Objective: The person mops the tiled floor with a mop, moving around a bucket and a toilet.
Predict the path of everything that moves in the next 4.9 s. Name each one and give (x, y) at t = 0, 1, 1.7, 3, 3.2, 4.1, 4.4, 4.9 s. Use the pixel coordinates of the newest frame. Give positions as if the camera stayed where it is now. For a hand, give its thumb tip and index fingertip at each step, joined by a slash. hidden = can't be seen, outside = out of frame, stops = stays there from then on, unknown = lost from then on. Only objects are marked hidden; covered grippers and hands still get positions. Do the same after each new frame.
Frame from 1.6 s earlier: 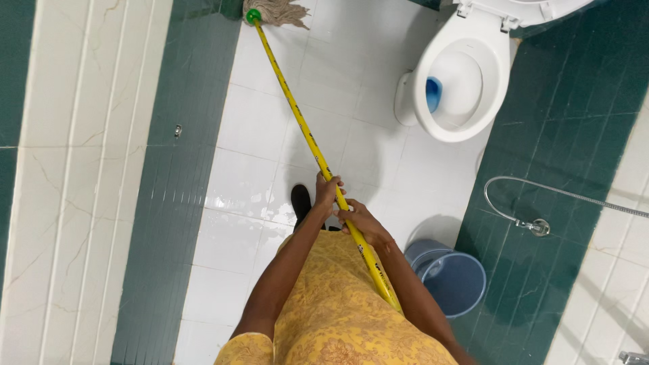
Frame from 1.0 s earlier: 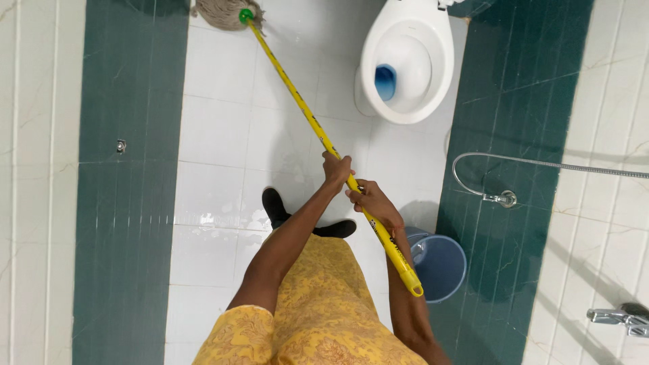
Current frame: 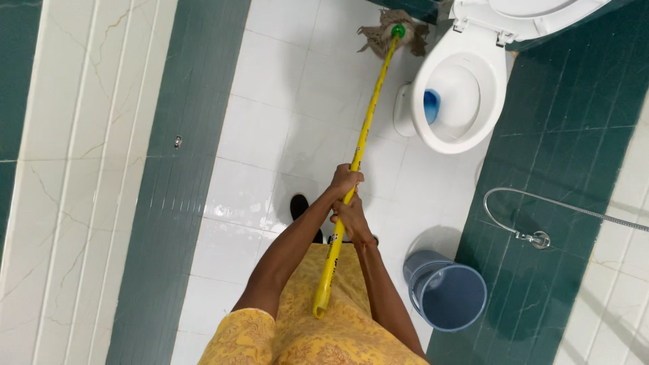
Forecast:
yellow-handled string mop: (362, 142) (313, 155) (384, 221) (395, 266) (375, 266) (287, 271) (300, 269) (381, 287)
left hand: (362, 177)/(358, 177) (334, 178)/(327, 173) (396, 257)/(374, 246) (399, 266)/(396, 270) (381, 269)/(379, 272) (300, 275)/(301, 276) (312, 269)/(312, 267) (392, 307)/(381, 303)
right hand: (334, 203)/(336, 199) (326, 219)/(328, 207) (398, 310)/(396, 295) (388, 337)/(392, 330) (368, 322)/(380, 318) (298, 323)/(300, 324) (319, 330)/(321, 331) outside

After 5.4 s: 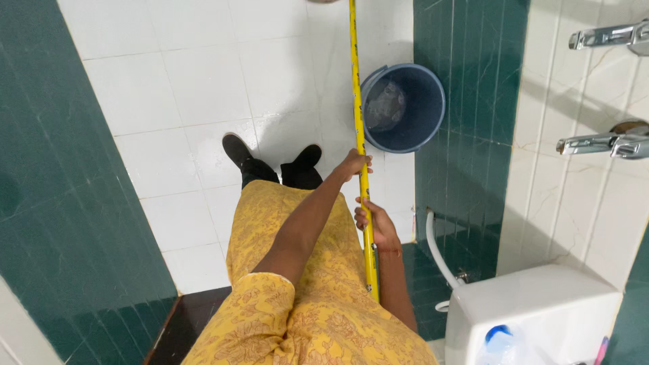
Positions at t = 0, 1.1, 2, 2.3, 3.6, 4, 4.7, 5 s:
yellow-handled string mop: (359, 124) (230, 146) (176, 182) (223, 175) (328, 177) (247, 205) (190, 233) (200, 205)
left hand: (372, 156)/(366, 156) (258, 161)/(259, 164) (224, 188)/(229, 190) (261, 185)/(263, 188) (348, 198)/(338, 193) (281, 215)/(277, 214) (238, 224)/(241, 225) (241, 191)/(244, 189)
right hand: (365, 199)/(358, 201) (237, 194)/(238, 198) (210, 238)/(216, 238) (252, 231)/(255, 234) (331, 232)/(331, 232) (268, 258)/(271, 257) (234, 271)/(241, 267) (252, 234)/(260, 229)

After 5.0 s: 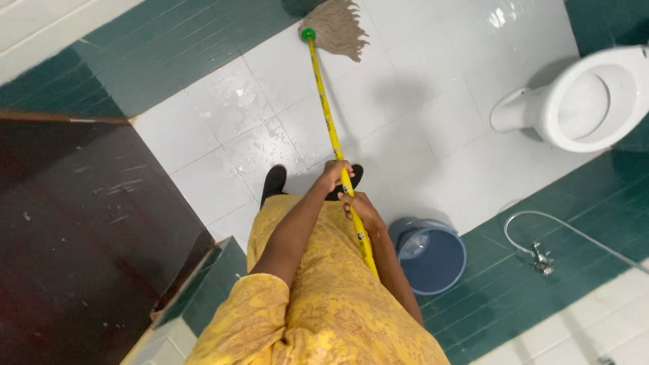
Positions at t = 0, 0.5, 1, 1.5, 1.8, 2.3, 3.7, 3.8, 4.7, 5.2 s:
yellow-handled string mop: (333, 134) (365, 133) (313, 167) (257, 225) (260, 229) (310, 208) (399, 171) (379, 174) (269, 194) (289, 158)
left hand: (350, 163)/(350, 164) (384, 143)/(385, 150) (342, 174)/(344, 180) (283, 214)/(285, 217) (288, 219)/(291, 222) (343, 207)/(347, 211) (423, 185)/(420, 185) (406, 184)/(405, 186) (300, 176)/(303, 175) (300, 131)/(308, 130)
right hand: (339, 193)/(344, 198) (386, 189)/(387, 190) (348, 220)/(350, 224) (301, 256)/(309, 254) (310, 259)/(319, 256) (367, 251)/(373, 251) (423, 226)/(427, 225) (407, 228)/(411, 228) (335, 202)/(338, 197) (342, 150)/(347, 147)

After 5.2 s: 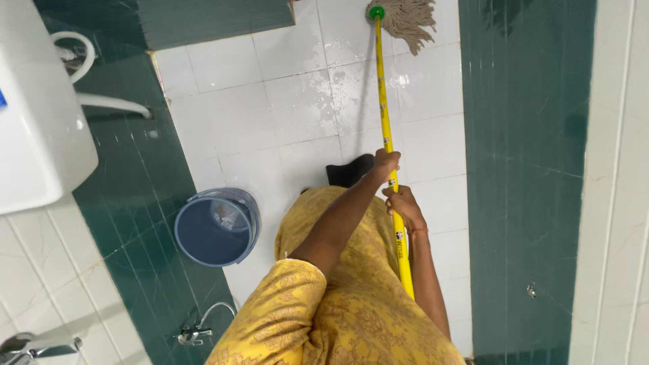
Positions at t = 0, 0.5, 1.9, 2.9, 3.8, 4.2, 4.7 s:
yellow-handled string mop: (386, 132) (330, 163) (279, 223) (461, 230) (325, 260) (312, 276) (368, 275)
left hand: (401, 150)/(398, 157) (353, 180)/(352, 182) (306, 223)/(306, 227) (472, 257)/(463, 253) (354, 262)/(355, 263) (342, 276)/(344, 278) (385, 271)/(385, 272)
right hand: (384, 190)/(384, 195) (340, 224)/(344, 228) (317, 271)/(324, 271) (463, 296)/(463, 296) (354, 316)/(361, 317) (346, 331)/(354, 332) (394, 334)/(402, 340)

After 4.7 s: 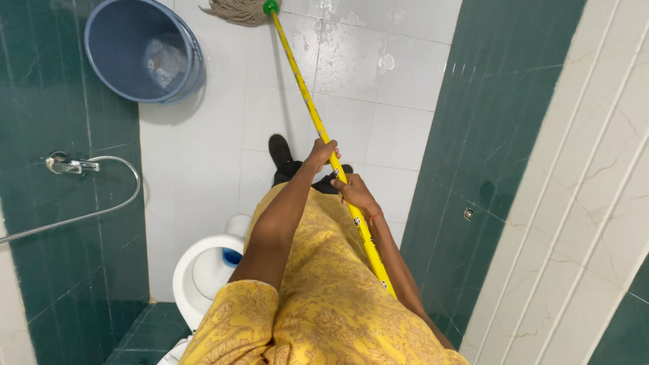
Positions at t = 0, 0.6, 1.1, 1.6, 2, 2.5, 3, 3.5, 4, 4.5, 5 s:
yellow-handled string mop: (318, 125) (427, 180) (399, 182) (296, 166) (262, 181) (324, 191) (376, 210) (363, 200) (311, 162) (279, 143) (314, 81)
left hand: (335, 143)/(335, 147) (430, 206)/(424, 204) (405, 207)/(399, 208) (316, 184)/(315, 187) (286, 196)/(285, 199) (334, 203)/(332, 206) (381, 235)/(374, 231) (368, 221)/(363, 218) (324, 182)/(321, 184) (297, 147)/(298, 152) (319, 84)/(313, 83)
right hand: (331, 182)/(338, 192) (419, 235)/(419, 244) (384, 234)/(390, 243) (302, 226)/(309, 230) (281, 242)/(290, 243) (329, 252)/(332, 257) (359, 270)/(360, 280) (341, 256)/(344, 266) (302, 224)/(308, 229) (288, 194)/(292, 197) (324, 111)/(329, 117)

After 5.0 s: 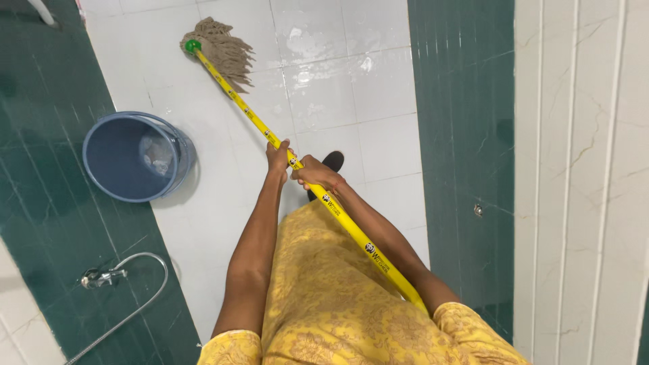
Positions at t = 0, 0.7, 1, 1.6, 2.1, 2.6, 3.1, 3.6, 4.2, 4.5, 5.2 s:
yellow-handled string mop: (279, 145) (346, 74) (367, 37) (331, 2) (305, 33) (303, 95) (318, 155) (309, 140) (284, 22) outside (248, 25)
left hand: (288, 141)/(283, 140) (355, 79)/(338, 73) (376, 48)/(363, 42) (345, 20)/(341, 29) (317, 68)/(312, 78) (311, 122)/(304, 126) (310, 191)/(301, 182) (315, 158)/(306, 161) (292, 51)/(284, 59) (267, 2)/(260, 10) (253, 59)/(248, 59)
right hand: (293, 176)/(300, 179) (354, 108)/(352, 111) (364, 69)/(361, 71) (323, 31)/(330, 35) (292, 100)/(302, 98) (280, 143)/(283, 135) (270, 209)/(277, 199) (271, 157)/(274, 158) (243, 27)/(248, 34) outside (202, 63)/(208, 64)

